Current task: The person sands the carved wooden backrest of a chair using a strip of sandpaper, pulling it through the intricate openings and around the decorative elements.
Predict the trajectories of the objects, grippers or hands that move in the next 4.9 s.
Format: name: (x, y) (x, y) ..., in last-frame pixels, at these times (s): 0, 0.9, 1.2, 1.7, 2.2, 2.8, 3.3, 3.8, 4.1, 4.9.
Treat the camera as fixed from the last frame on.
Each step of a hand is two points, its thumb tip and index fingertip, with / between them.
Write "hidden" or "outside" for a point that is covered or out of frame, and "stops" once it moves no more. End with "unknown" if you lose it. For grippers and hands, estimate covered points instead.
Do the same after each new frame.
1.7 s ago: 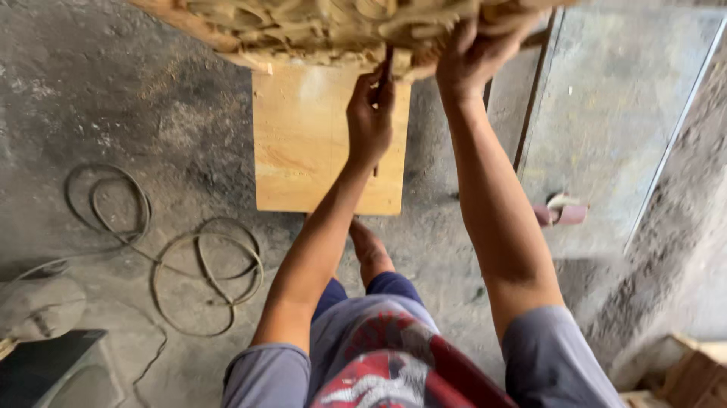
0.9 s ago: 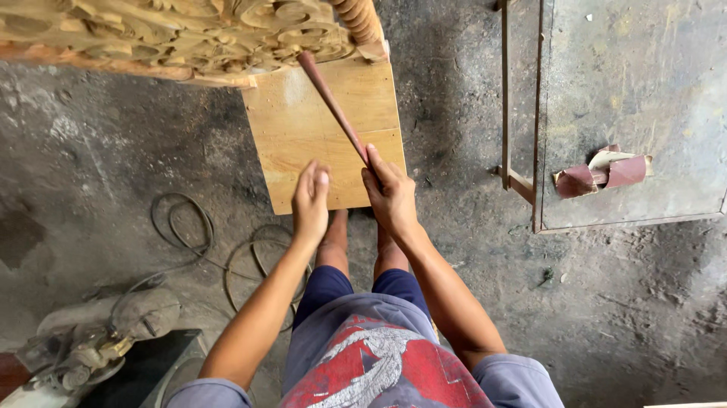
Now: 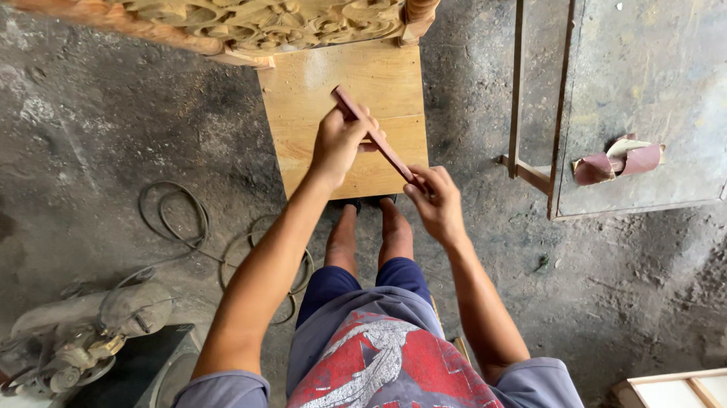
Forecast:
wooden stick wrapped in maroon sandpaper: (384, 147) (379, 151) (386, 153) (398, 165) (400, 163) (402, 139) (409, 157) (394, 139) (403, 99) (403, 80)
left hand: (370, 120)/(367, 120) (347, 141)/(336, 134) (357, 152)/(354, 137) (358, 165)/(350, 159) (369, 151)/(374, 142) (404, 134)/(399, 96) (409, 111)/(397, 124) (381, 66)/(381, 75) (401, 5)/(407, 13) (297, 24)/outside
right hand: (406, 184)/(410, 165) (391, 159)/(388, 147) (393, 161)/(390, 151) (396, 167)/(387, 158) (393, 168)/(394, 152) (412, 159)/(412, 152) (421, 163)/(397, 170) (401, 166)/(388, 170) (397, 139)/(413, 108) (397, 86)/(398, 69)

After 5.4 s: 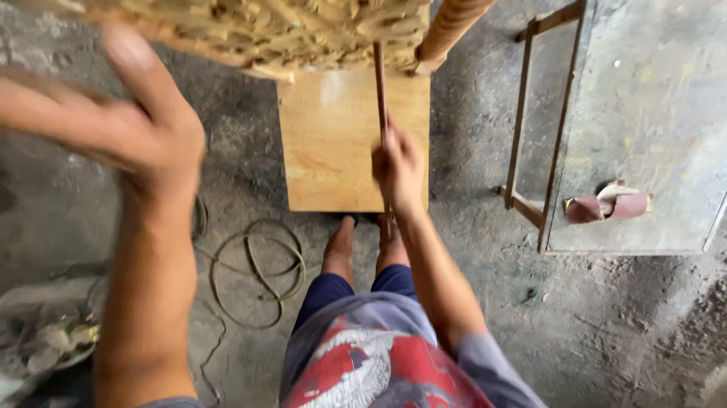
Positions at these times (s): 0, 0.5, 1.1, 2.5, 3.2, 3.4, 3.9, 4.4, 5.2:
wooden stick wrapped in maroon sandpaper: (384, 119) (408, 78) (413, 130) (439, 97) (438, 81) (435, 124) (461, 92) (460, 90) (454, 97)
left hand: (165, 39)/(42, 21) (331, 25)/outside (341, 15)/outside (359, 4)/outside (353, 11)/outside (368, 13)/outside (330, 8)/(323, 0) (335, 5)/(337, 15) (318, 10)/(322, 29)
right hand: (388, 119)/(383, 98) (414, 60)/(415, 33) (421, 119)/(414, 92) (427, 117)/(434, 85) (431, 70)/(434, 40) (435, 52)/(440, 24) (442, 109)/(461, 70) (448, 104)/(461, 73) (448, 82)/(445, 61)

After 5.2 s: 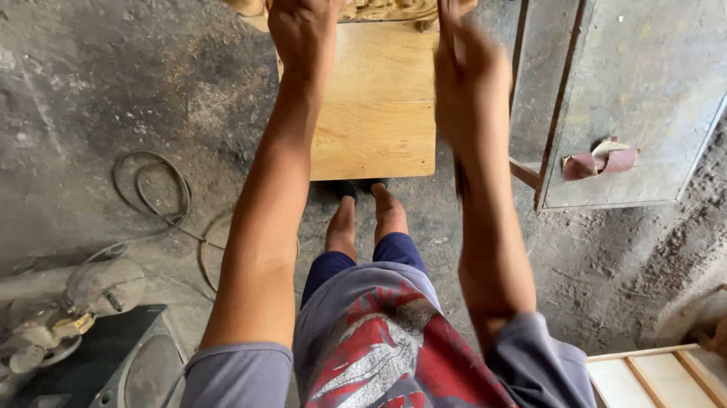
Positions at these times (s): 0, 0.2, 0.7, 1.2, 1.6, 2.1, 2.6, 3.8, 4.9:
wooden stick wrapped in maroon sandpaper: (452, 62) (454, 68) (425, 68) (444, 74) (418, 38) (385, 87) (405, 24) (414, 27) (452, 65)
left hand: outside/(300, 10) outside outside outside outside outside outside outside outside
right hand: (445, 47)/(441, 26) (448, 75)/(447, 43) (439, 23)/outside (444, 67)/(439, 13) (433, 37)/outside (389, 111)/(387, 78) (403, 36)/(405, 1) (414, 39)/(411, 6) (455, 30)/outside

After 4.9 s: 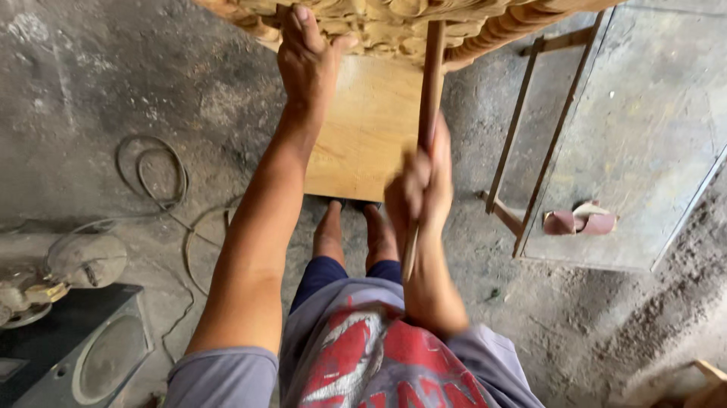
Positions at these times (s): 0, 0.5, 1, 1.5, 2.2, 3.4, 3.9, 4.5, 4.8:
wooden stick wrapped in maroon sandpaper: (427, 136) (424, 129) (417, 93) (420, 110) (432, 108) (423, 115) (428, 90) (427, 81) (425, 94)
left hand: (346, 41)/(291, 5) (352, 37)/(308, 7) (354, 34)/(303, 10) (357, 18)/(304, 3) (392, 159)/(376, 116) (428, 115)/(422, 88) (436, 87)/(432, 62) (438, 71)/(434, 56) (434, 103)/(429, 83)
right hand: (430, 109)/(422, 83) (418, 105)/(423, 81) (412, 93)/(420, 63) (408, 132)/(417, 112) (446, 96)/(428, 79) outside outside outside (598, 1)/outside

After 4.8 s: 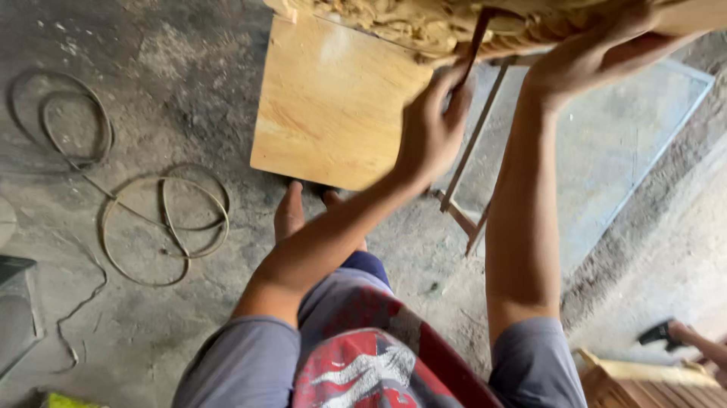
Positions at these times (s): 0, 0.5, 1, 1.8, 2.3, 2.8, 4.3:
wooden stick wrapped in maroon sandpaper: (457, 91) (450, 114) (455, 96) (470, 112) (463, 88) (465, 141) (456, 122)
left hand: (464, 102)/(463, 79) (458, 112)/(460, 124) (462, 102)/(464, 94) (474, 125)/(468, 97) (471, 109)/(469, 80) (472, 125)/(473, 102) (457, 132)/(466, 124)
right hand: (646, 35)/(698, 15) (638, 30)/(693, 14) (626, 30)/(683, 13) (630, 32)/(686, 15) (632, 38)/(684, 25) (625, 43)/(678, 28) (647, 36)/(703, 24)

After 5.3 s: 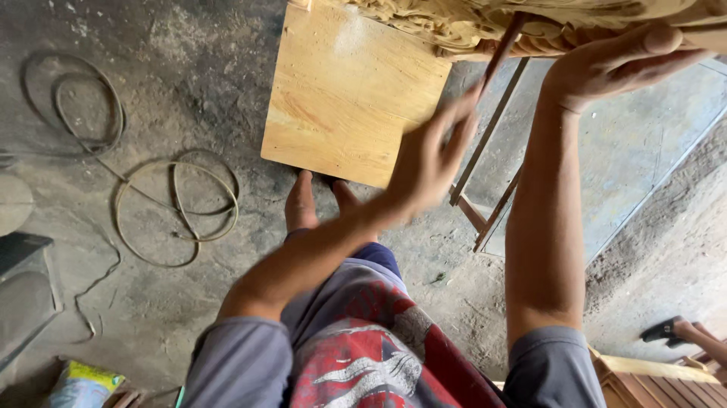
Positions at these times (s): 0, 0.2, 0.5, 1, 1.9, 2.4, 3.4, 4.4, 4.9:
wooden stick wrapped in maroon sandpaper: (477, 102) (488, 88) (497, 109) (486, 90) (488, 79) (462, 93) (310, 57) (268, 69) (276, 68)
left hand: (476, 116)/(482, 93) (492, 112)/(494, 82) (506, 118)/(505, 86) (493, 103)/(495, 80) (494, 90)/(495, 72) (464, 98)/(476, 75) (284, 125)/(252, 75) (243, 1)/(254, 11) outside/(275, 8)
right hand: (667, 45)/(726, 27) (668, 35)/outside (668, 34)/(724, 23) (661, 35)/(721, 21) (664, 29)/(723, 21) outside (292, 111)/(289, 102) (286, 128)/(290, 118) (285, 134)/(285, 102)

